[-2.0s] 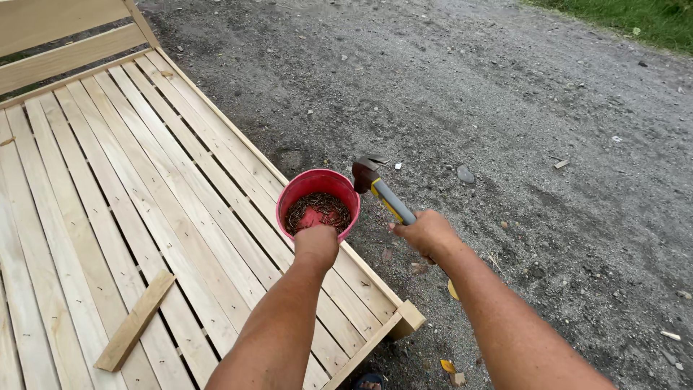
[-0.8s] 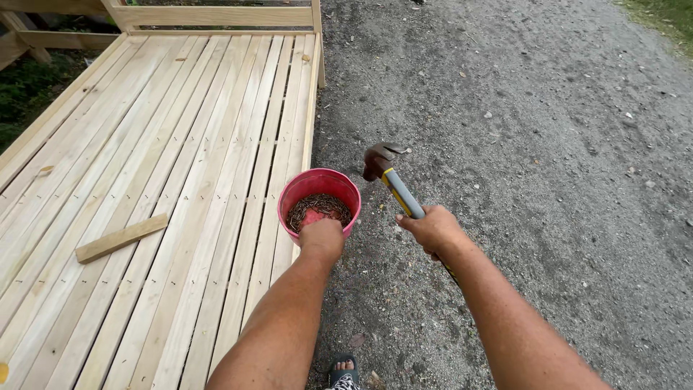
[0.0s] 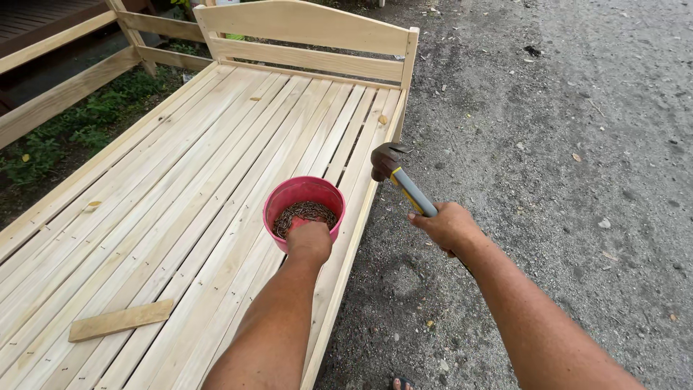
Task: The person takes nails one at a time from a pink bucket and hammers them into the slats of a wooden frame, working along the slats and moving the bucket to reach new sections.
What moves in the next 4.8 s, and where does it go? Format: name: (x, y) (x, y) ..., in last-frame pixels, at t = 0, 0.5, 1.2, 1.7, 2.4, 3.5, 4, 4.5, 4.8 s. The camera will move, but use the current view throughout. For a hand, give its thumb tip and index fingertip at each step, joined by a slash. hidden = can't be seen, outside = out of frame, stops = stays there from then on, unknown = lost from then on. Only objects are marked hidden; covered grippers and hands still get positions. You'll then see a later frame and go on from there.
pink bucket of nails: (304, 212) (312, 139) (311, 89) (292, 88) (279, 129) (290, 144) (299, 145) stops
claw hammer with gray and yellow handle: (415, 193) (378, 123) (361, 71) (324, 64) (304, 111) (324, 135) (333, 145) (340, 152) (347, 155)
left hand: (320, 238)/(322, 239) (325, 167)/(327, 171) (323, 116)/(325, 120) (306, 113)/(308, 117) (296, 145)/(293, 144) (299, 153)/(297, 152) (296, 160)/(293, 161) (312, 156)/(313, 156) (319, 151)/(319, 151)
right hand: (408, 217)/(423, 224) (378, 143)/(391, 152) (364, 83)/(376, 89) (329, 73)/(340, 75) (309, 115)/(317, 120) (326, 140)/(337, 143) (336, 149)/(347, 152) (343, 157)/(353, 160) (349, 160)/(359, 164)

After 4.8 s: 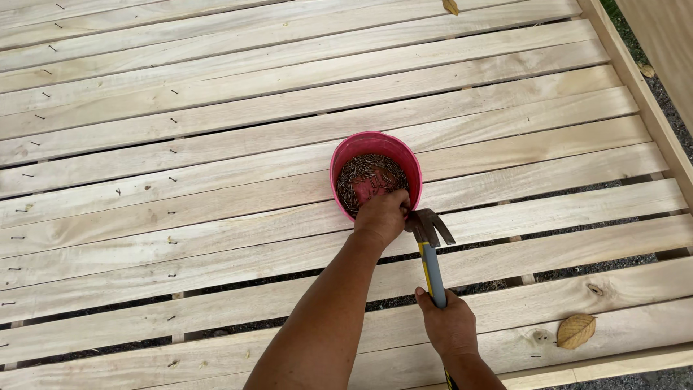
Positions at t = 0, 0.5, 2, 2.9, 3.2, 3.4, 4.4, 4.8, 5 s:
claw hammer with gray and yellow handle: (432, 274) (418, 295) (414, 370) outside outside outside (419, 370) (422, 372) (436, 378)
small metal nail: hidden (357, 245) (356, 387) stops
left hand: (402, 211)/(407, 208) (358, 231)/(358, 231) (368, 342)/(370, 342) (362, 342)/(366, 340) (363, 341)/(365, 339) (359, 341)/(362, 339) (340, 352)/(351, 338) stops
right hand: (416, 289)/(424, 313) (406, 315)/(417, 332) outside outside outside outside outside outside outside

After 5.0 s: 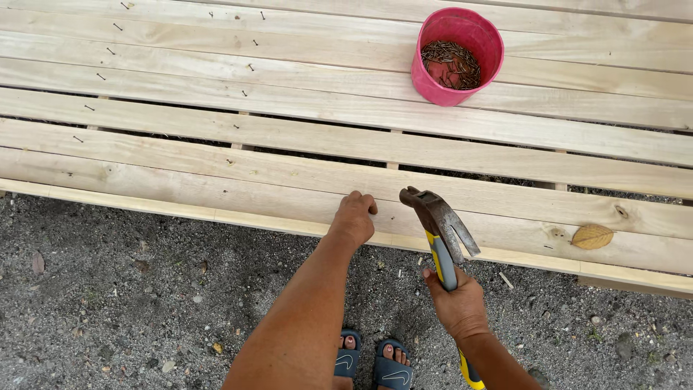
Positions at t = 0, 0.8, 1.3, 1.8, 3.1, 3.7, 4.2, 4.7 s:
claw hammer with gray and yellow handle: (443, 260) (484, 182) (515, 128) (505, 127) (459, 178) (434, 223) (431, 227) (422, 231)
small metal nail: hidden hidden hidden hidden (389, 155) (390, 178) stops
left hand: (360, 221)/(373, 214) (395, 134)/(398, 128) (444, 95)/(449, 89) (453, 94)/(459, 93) (390, 161)/(389, 163) (387, 183)/(386, 185) (390, 184)/(388, 183) (389, 186)/(384, 188)
right hand: (422, 274)/(430, 281) (458, 195)/(463, 214) (493, 140)/(493, 160) (485, 139)/(487, 160) (440, 188)/(445, 210) (418, 233)/(422, 250) (417, 240)/(424, 250) (409, 243)/(418, 252)

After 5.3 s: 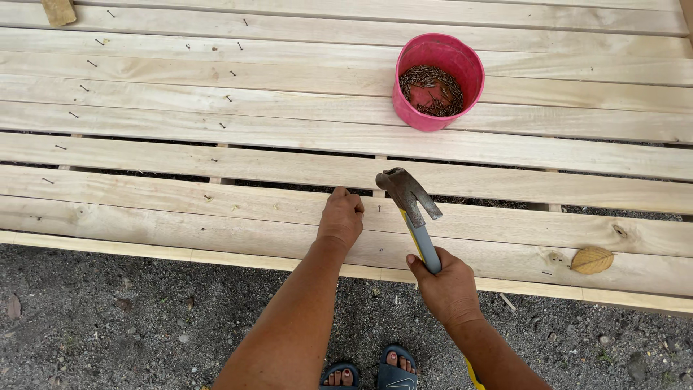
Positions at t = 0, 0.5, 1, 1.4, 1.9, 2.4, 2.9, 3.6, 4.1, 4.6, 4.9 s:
claw hammer with gray and yellow handle: (422, 242) (419, 235) (413, 225) (412, 230) (446, 211) (460, 173) (478, 146) (456, 136) (455, 148) (451, 154) (443, 166)
small metal nail: hidden hidden hidden hidden hidden hidden hidden hidden hidden (402, 76) (370, 118)
left hand: (359, 213)/(360, 211) (357, 215)/(359, 217) (357, 216)/(358, 217) (355, 213)/(357, 217) (374, 183)/(375, 184) (418, 115)/(423, 112) (441, 124)/(459, 114) (417, 107)/(421, 108) (427, 109)/(429, 108) (412, 86)/(411, 73) (368, 121)/(373, 113)
right hand: (408, 258)/(419, 261) (410, 258)/(422, 266) (405, 256)/(419, 260) (411, 260)/(421, 267) (435, 233)/(444, 241) (445, 188)/(450, 207) (456, 153)/(456, 175) (435, 145)/(437, 166) (434, 157)/(437, 179) (431, 167)/(435, 188) (423, 184)/(430, 204)

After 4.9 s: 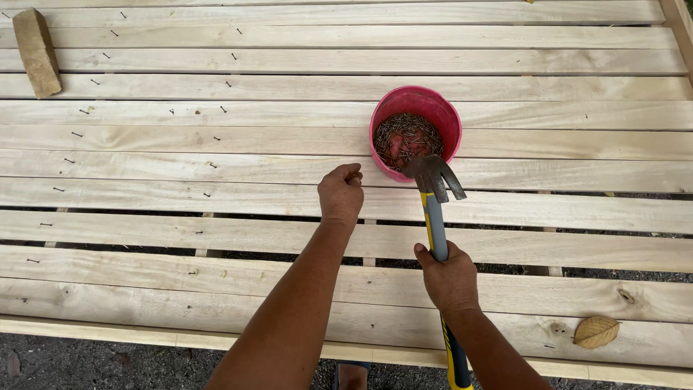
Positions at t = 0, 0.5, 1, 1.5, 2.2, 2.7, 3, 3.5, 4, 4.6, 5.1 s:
pink bucket of nails: (415, 133) (415, 133) (415, 133) (415, 133) (415, 133) (415, 133) (415, 133) (415, 133) (392, 100) (366, 88) (368, 84)
claw hammer with gray and yellow handle: (435, 227) (422, 277) (419, 280) (418, 278) (405, 269) (407, 272) (406, 276) (430, 235) (429, 202) (429, 184) (432, 182)
small metal nail: (357, 177) (359, 236) (363, 237) (370, 239) hidden hidden hidden (369, 237) stops
left hand: (357, 177)/(362, 169) (360, 230)/(362, 229) (366, 228)/(368, 227) (370, 230)/(372, 231) (358, 234)/(361, 234) (359, 237)/(362, 237) (354, 235)/(359, 236) (365, 191)/(369, 186) (401, 132)/(402, 130) (388, 121)/(400, 115) (388, 116)/(389, 115)
right hand: (414, 247)/(424, 267) (410, 301)/(420, 309) (408, 303)/(421, 307) (406, 301)/(419, 305) (399, 293)/(412, 300) (407, 298)/(420, 302) (403, 296)/(412, 303) (416, 258)/(423, 273) (415, 221)/(422, 236) (418, 196)/(425, 211) (422, 196)/(431, 209)

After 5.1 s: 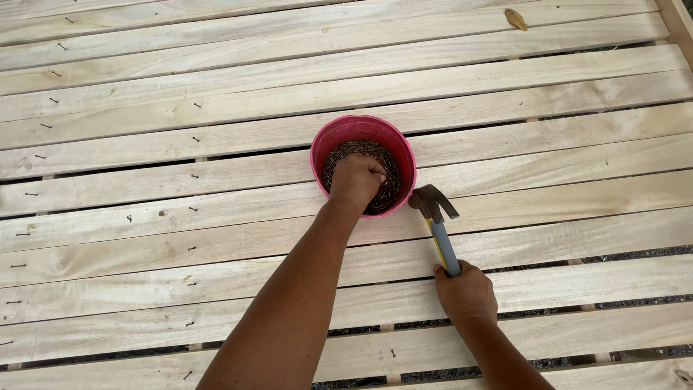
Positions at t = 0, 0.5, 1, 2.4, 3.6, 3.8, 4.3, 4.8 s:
claw hammer with gray and yellow handle: (444, 247) (442, 241) (442, 235) (430, 307) (429, 318) (423, 306) (434, 296) (424, 281)
small metal nail: hidden (382, 183) (357, 181) (380, 292) stops
left hand: (383, 177)/(384, 175) (376, 174)/(379, 172) (358, 180)/(354, 170) (378, 274)/(378, 272) (355, 280)/(357, 283) (357, 278)/(356, 280) (358, 279)/(357, 282) (356, 236)/(356, 231)
right hand: (436, 267)/(446, 276) (435, 263)/(444, 276) (431, 262)/(443, 275) (430, 341)/(446, 347) (430, 345)/(443, 346) (425, 338)/(440, 342) (430, 332)/(443, 334) (414, 312)/(426, 320)

